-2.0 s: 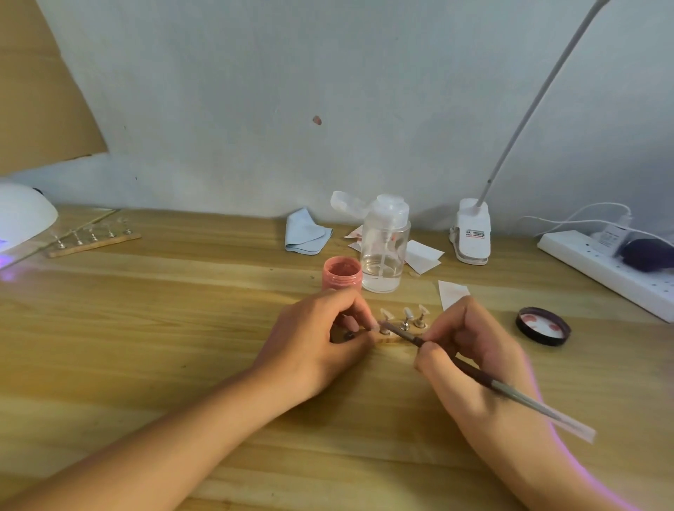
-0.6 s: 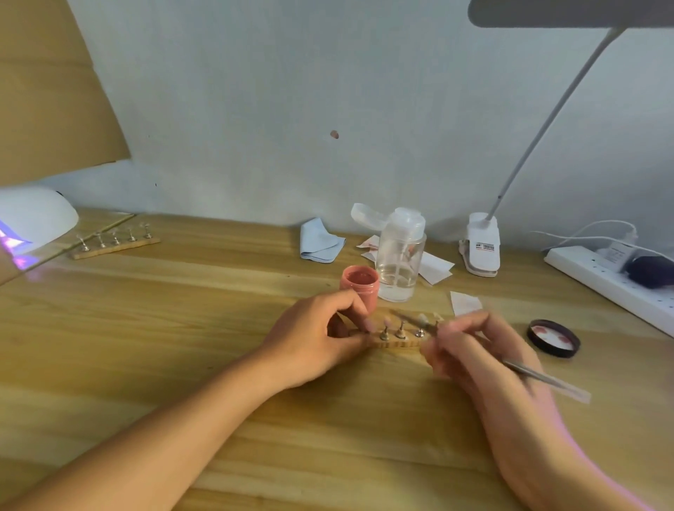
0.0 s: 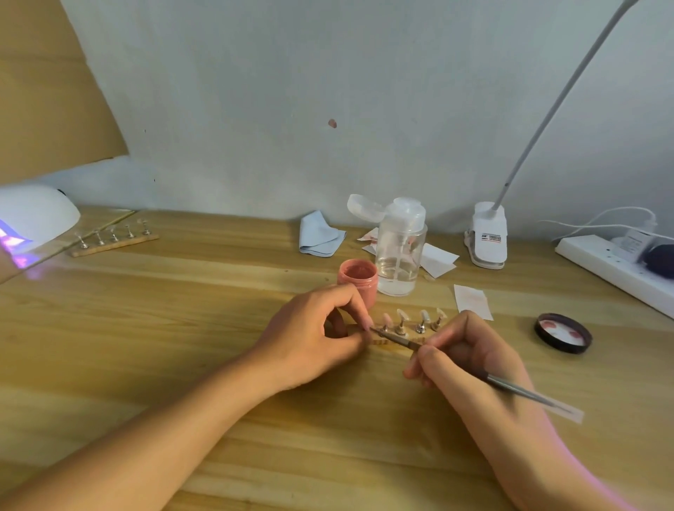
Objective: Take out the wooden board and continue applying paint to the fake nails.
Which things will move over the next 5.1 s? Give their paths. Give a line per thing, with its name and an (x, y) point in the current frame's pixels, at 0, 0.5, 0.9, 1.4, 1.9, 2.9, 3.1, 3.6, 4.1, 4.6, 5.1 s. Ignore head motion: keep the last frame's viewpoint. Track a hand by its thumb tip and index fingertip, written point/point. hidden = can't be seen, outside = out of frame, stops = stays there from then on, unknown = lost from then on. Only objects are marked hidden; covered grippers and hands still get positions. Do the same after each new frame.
thin nail art brush: (476, 373) (492, 351) (407, 249) (470, 286) (485, 367) (476, 370) (478, 371) (464, 390) (465, 396) (502, 383) (484, 367)
right hand: (419, 350)/(430, 352) (436, 328)/(434, 319) (385, 254)/(385, 272) (443, 276)/(425, 277) (412, 338)/(425, 345) (408, 342)/(420, 349) (411, 340)/(421, 346) (396, 363)/(411, 355) (395, 360)/(411, 353) (420, 333)/(438, 338) (421, 334)/(429, 350)

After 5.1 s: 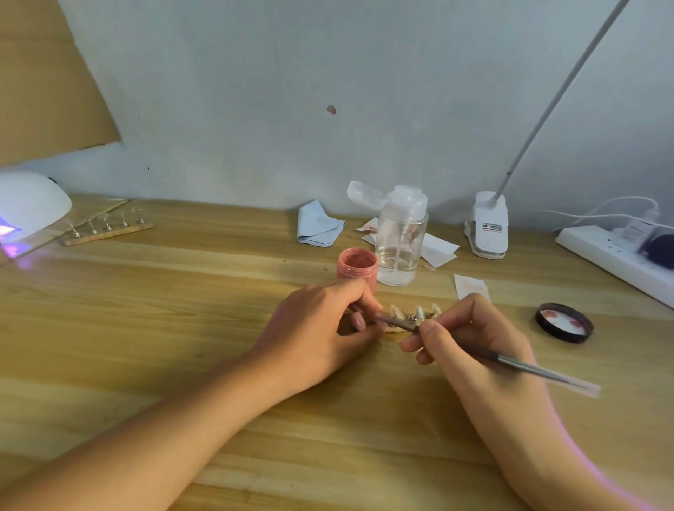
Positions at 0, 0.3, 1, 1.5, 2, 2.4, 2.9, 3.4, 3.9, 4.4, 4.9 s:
thin nail art brush: (488, 355) (489, 353) (447, 241) (413, 238) (478, 364) (511, 360) (513, 357) (529, 364) (527, 346) (527, 351) (505, 367)
wooden board with pink-painted fake nails: (394, 327) (395, 326) (390, 323) (383, 317) stops
right hand: (423, 323)/(431, 339) (422, 323)/(431, 337) (411, 243)/(414, 244) (392, 237)/(398, 246) (427, 344)/(428, 347) (456, 337)/(458, 338) (455, 334)/(458, 332) (464, 334)/(470, 333) (472, 305)/(472, 305) (462, 327)/(469, 331) (416, 336)/(439, 329)

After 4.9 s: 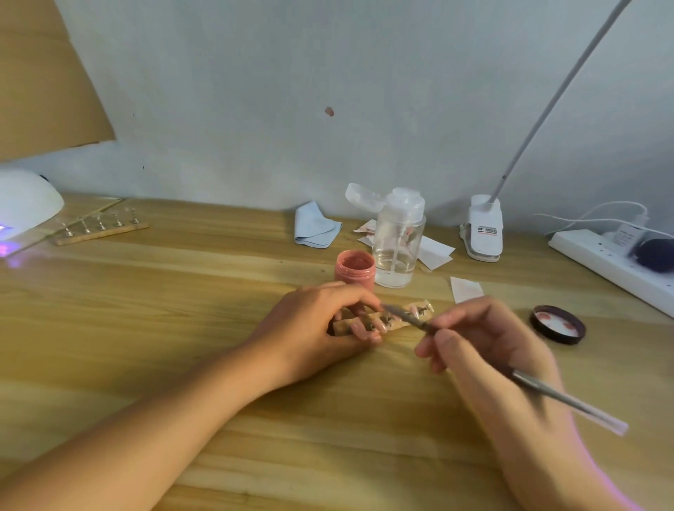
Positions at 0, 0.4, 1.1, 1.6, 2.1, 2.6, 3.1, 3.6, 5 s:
thin nail art brush: (502, 369) (481, 364) (519, 356) (403, 241) (488, 318) (489, 366) (503, 368) (509, 371) (505, 373)
right hand: (415, 338)/(437, 331) (423, 333)/(423, 346) (456, 313)/(472, 315) (382, 245)/(386, 250) (433, 300)/(433, 302) (428, 338)/(434, 344) (442, 340)/(443, 344) (440, 348)/(444, 346) (436, 352)/(442, 346)

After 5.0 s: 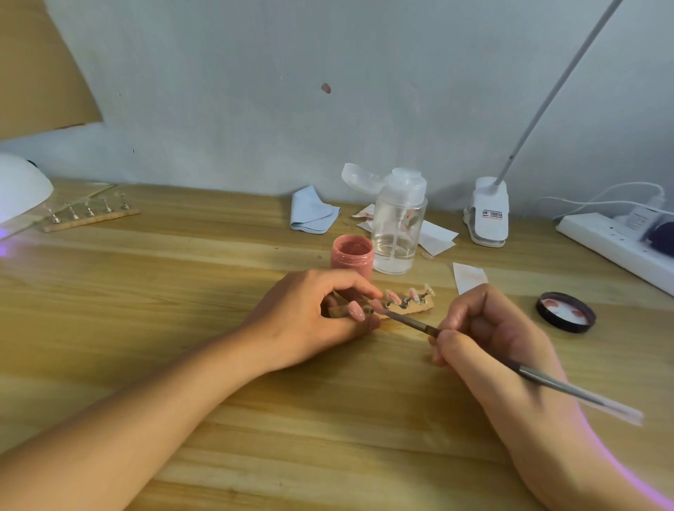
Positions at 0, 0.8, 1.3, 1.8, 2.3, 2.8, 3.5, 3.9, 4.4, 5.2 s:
thin nail art brush: (511, 365) (503, 367) (515, 353) (529, 365) (490, 383) (519, 394) (536, 373) (509, 289) (395, 231) (526, 348)
left hand: (379, 322)/(386, 297) (378, 322)/(388, 297) (366, 323)/(387, 302) (383, 321)/(390, 309) (385, 320)/(391, 307) (387, 323)/(390, 310) (379, 319)/(391, 299) (380, 327)/(388, 300) (367, 320)/(368, 305) (378, 321)/(379, 300)
right hand: (436, 342)/(443, 335) (434, 345)/(440, 338) (444, 319)/(461, 337) (455, 329)/(463, 323) (420, 353)/(427, 330) (411, 318)/(435, 330) (460, 330)/(473, 329) (448, 275)/(453, 268) (372, 232)/(381, 239) (444, 309)/(450, 311)

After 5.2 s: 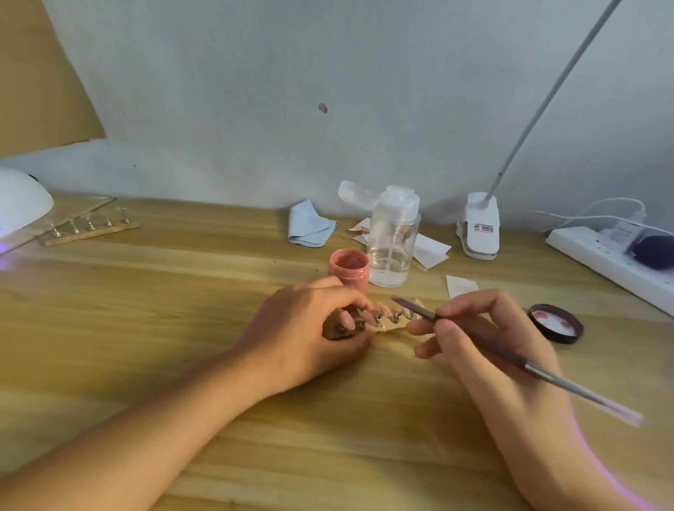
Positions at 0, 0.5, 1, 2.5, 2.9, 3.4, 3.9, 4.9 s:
thin nail art brush: (514, 359) (499, 356) (507, 358) (527, 351) (501, 369) (497, 372) (489, 376) (461, 382)
left hand: (374, 334)/(375, 313) (373, 337)/(375, 321) (373, 337)/(377, 321) (365, 332)/(380, 314) (367, 330)/(383, 309) (369, 330)/(384, 306) (367, 330)/(383, 309) (354, 339)/(391, 314)
right hand: (436, 322)/(442, 324) (425, 331)/(431, 333) (429, 331)/(436, 329) (458, 324)/(465, 332) (439, 334)/(452, 345) (415, 333)/(439, 344) (413, 333)/(436, 344) (390, 347)/(404, 352)

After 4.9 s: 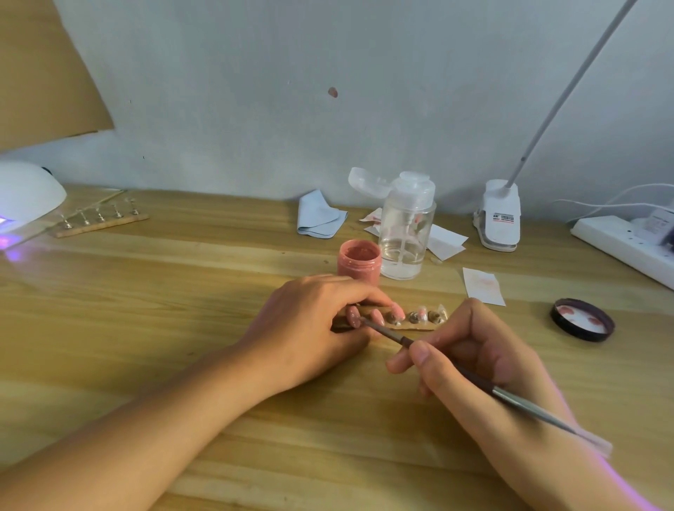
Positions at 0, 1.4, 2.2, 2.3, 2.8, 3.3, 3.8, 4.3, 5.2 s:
thin nail art brush: (482, 384) (462, 253) (491, 368) (488, 369) (535, 376) (539, 373) (541, 374) (541, 359) (527, 358)
left hand: (364, 334)/(404, 308) (381, 325)/(385, 308) (383, 330)/(392, 302) (378, 332)/(391, 302) (384, 328)/(390, 305) (382, 325)/(394, 302) (384, 326)/(394, 304) (381, 324)/(394, 311) (380, 324)/(393, 309)
right hand: (404, 344)/(418, 349) (430, 237)/(420, 241) (438, 348)/(435, 349) (433, 346)/(436, 351) (471, 345)/(472, 348) (471, 342)/(472, 346) (470, 344)/(474, 346) (481, 320)/(493, 345) (469, 319)/(481, 341)

